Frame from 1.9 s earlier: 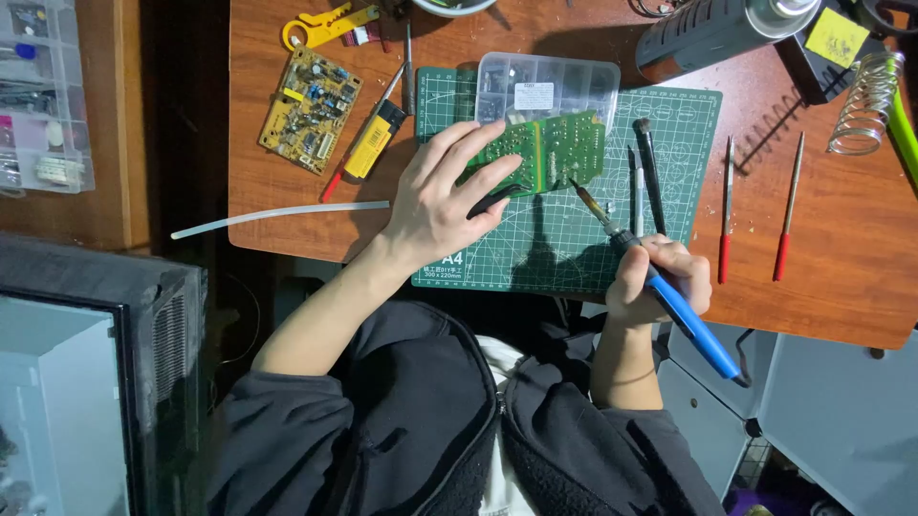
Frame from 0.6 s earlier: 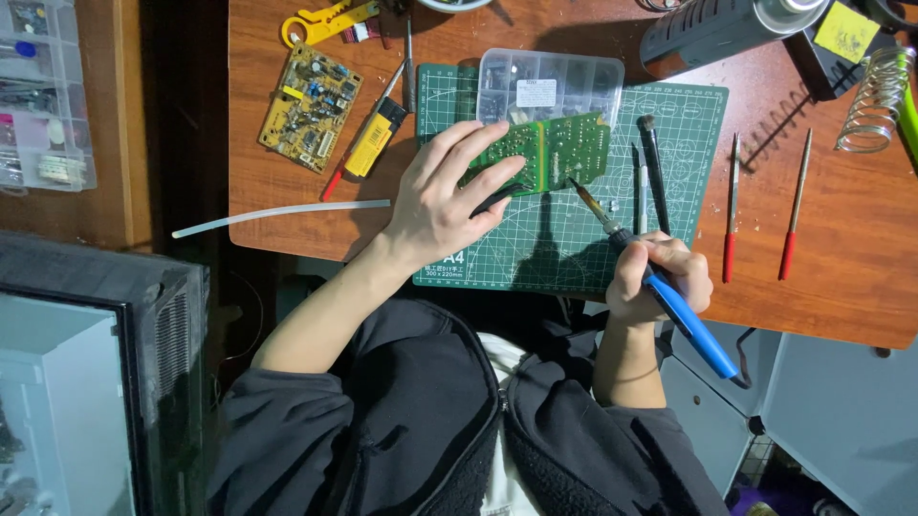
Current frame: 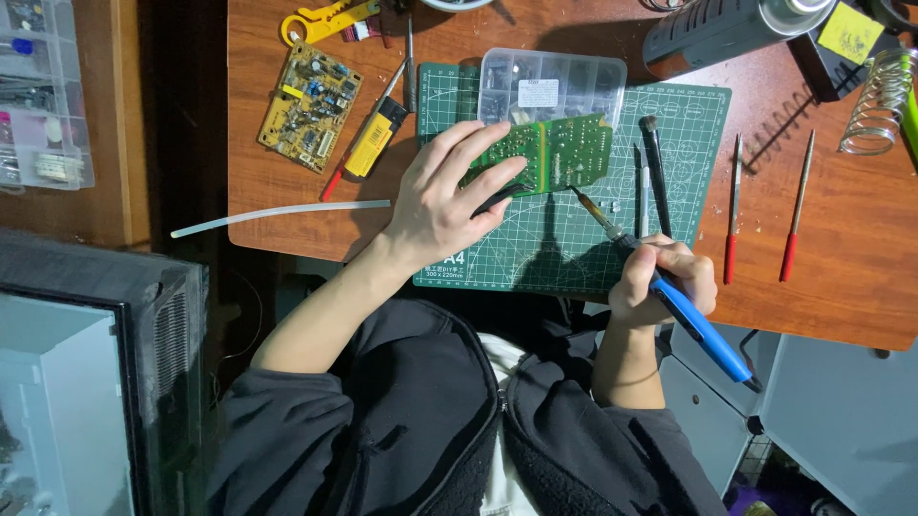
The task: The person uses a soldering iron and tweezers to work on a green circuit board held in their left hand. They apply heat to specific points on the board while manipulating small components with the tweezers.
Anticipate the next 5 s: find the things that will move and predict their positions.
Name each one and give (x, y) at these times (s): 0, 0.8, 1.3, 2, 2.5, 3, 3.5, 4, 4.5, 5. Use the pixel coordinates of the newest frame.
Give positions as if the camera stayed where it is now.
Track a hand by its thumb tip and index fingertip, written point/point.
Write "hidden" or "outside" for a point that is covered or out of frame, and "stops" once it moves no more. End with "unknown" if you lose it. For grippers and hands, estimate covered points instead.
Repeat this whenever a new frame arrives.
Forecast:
blue soldering iron: (661, 285) (661, 285) (662, 287) (648, 287) (646, 288) (647, 287) (653, 289) (637, 287) stops
right hand: (652, 251)/(658, 260) (651, 248)/(654, 259) (651, 254)/(659, 261) (636, 255)/(645, 258) (631, 258)/(640, 260) (632, 256)/(640, 257) (637, 256)/(646, 258) (615, 253)/(626, 257) stops

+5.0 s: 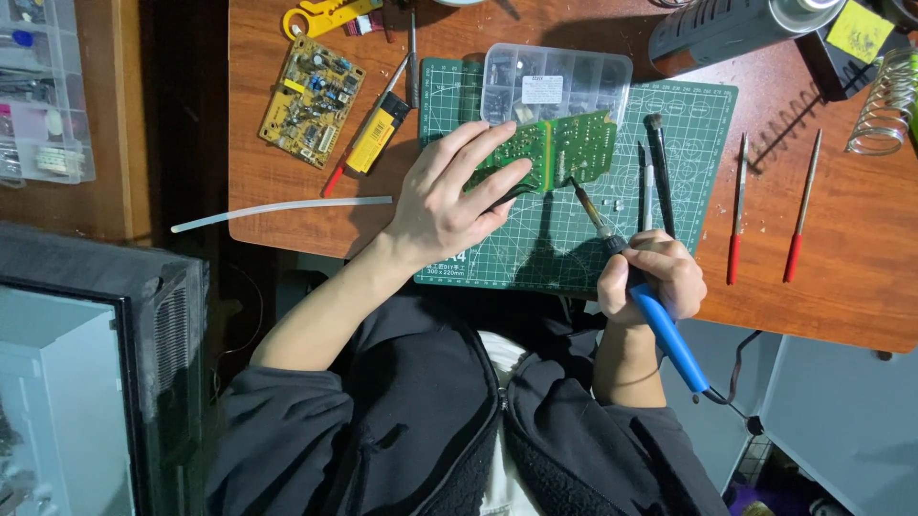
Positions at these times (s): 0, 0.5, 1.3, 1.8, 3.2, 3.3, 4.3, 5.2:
blue soldering iron: (638, 288) (639, 288) (645, 293) (650, 293) (656, 277) (656, 277) (666, 277) (666, 273)
right hand: (617, 255)/(627, 256) (616, 260)/(621, 262) (631, 264)/(638, 263) (634, 261)/(642, 259) (641, 244)/(651, 250) (646, 242)/(652, 253) (647, 243)/(661, 251) (661, 238)/(666, 248)

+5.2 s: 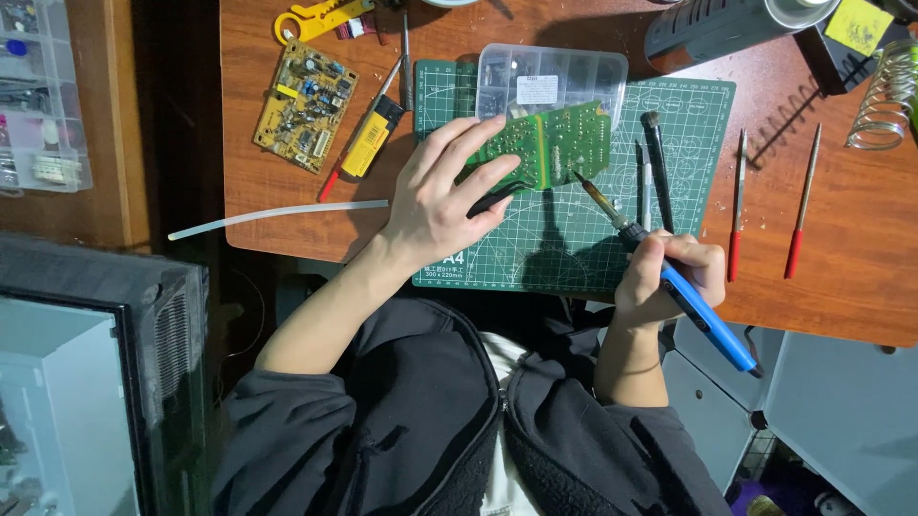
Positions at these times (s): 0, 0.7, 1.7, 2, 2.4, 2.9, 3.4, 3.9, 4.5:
blue soldering iron: (664, 272) (672, 273) (644, 277) (644, 282) (642, 280) (647, 287) stops
right hand: (658, 237)/(663, 247) (666, 237)/(668, 253) (629, 243)/(640, 251) (628, 249)/(640, 256) (623, 247)/(635, 256) (628, 251)/(642, 258) (631, 257)/(643, 263) (637, 254)/(648, 260) (639, 256)/(647, 264)

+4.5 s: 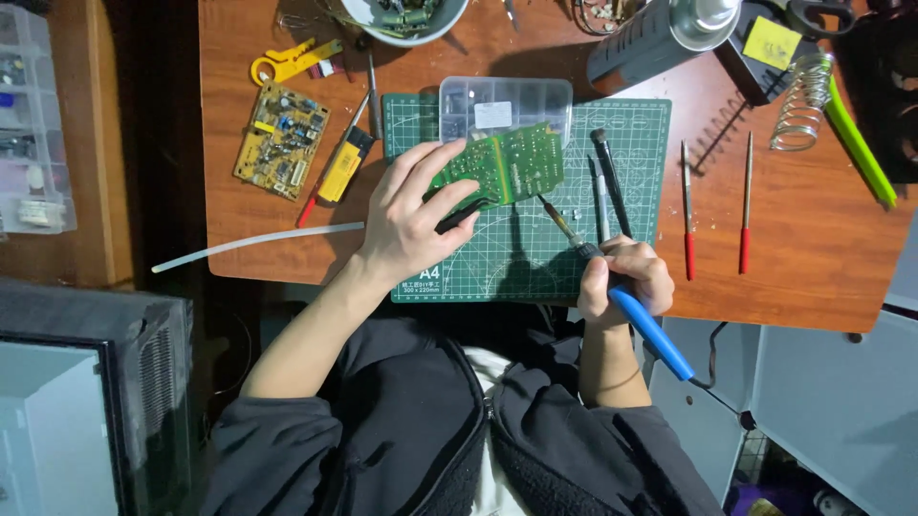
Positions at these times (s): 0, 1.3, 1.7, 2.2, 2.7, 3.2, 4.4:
blue soldering iron: (615, 290) (616, 291) (610, 285) (619, 289) (614, 289) (615, 291) (641, 293)
right hand: (600, 258)/(609, 266) (602, 257)/(607, 263) (593, 254)/(603, 260) (593, 287)/(613, 267) (599, 262)/(607, 264) (600, 264)/(608, 266) (660, 274)/(653, 277)

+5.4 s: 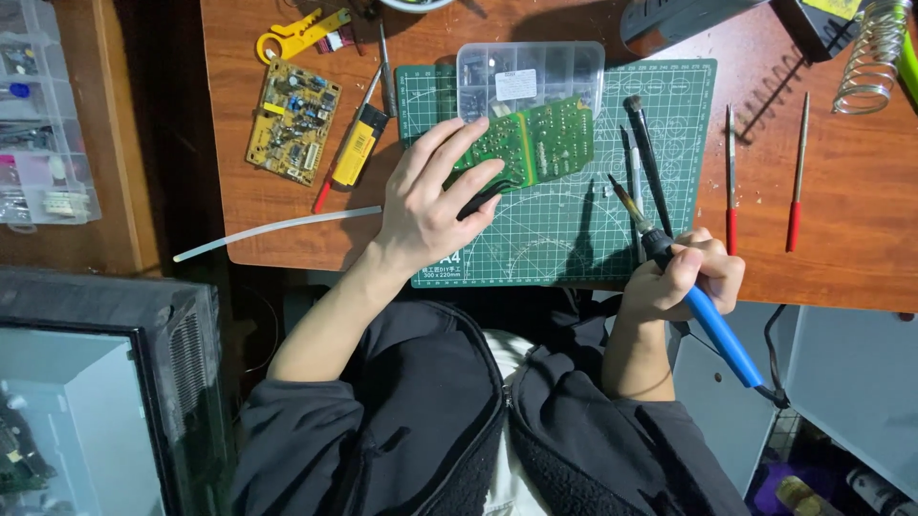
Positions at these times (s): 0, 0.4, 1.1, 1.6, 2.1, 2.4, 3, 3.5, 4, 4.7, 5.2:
blue soldering iron: (684, 282) (681, 280) (654, 280) (646, 279) stops
right hand: (701, 253)/(684, 257) (689, 243)/(673, 253) (657, 252)/(648, 254) (641, 253)/(635, 253) (639, 256)/(633, 253) (641, 257)/(634, 254) (645, 260)/(637, 255) (648, 259)/(640, 255) (642, 254)/(635, 251) stops

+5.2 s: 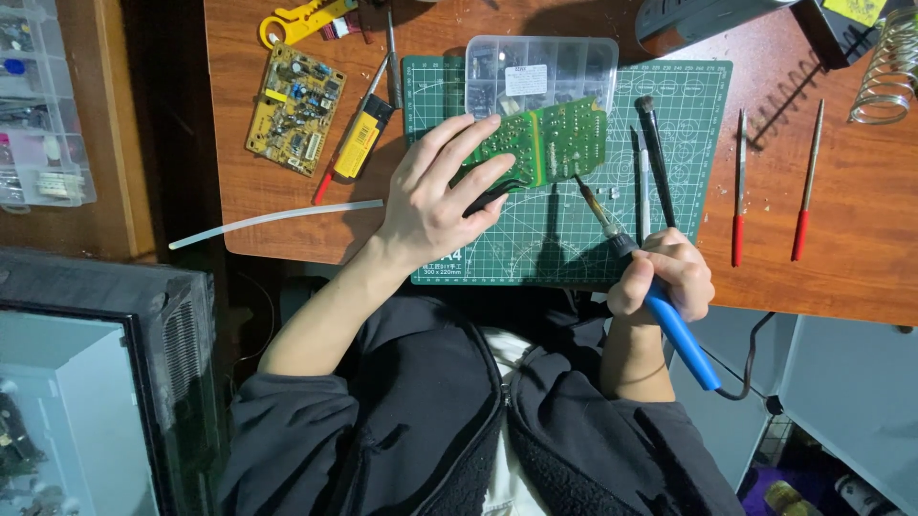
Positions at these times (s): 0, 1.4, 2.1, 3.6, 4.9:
blue soldering iron: (648, 284) (653, 282) (650, 282) (665, 283) (668, 273)
right hand: (646, 259)/(639, 258) (651, 257)/(644, 253) (647, 263)/(641, 258) (671, 262)/(660, 256) (655, 237)/(664, 243)

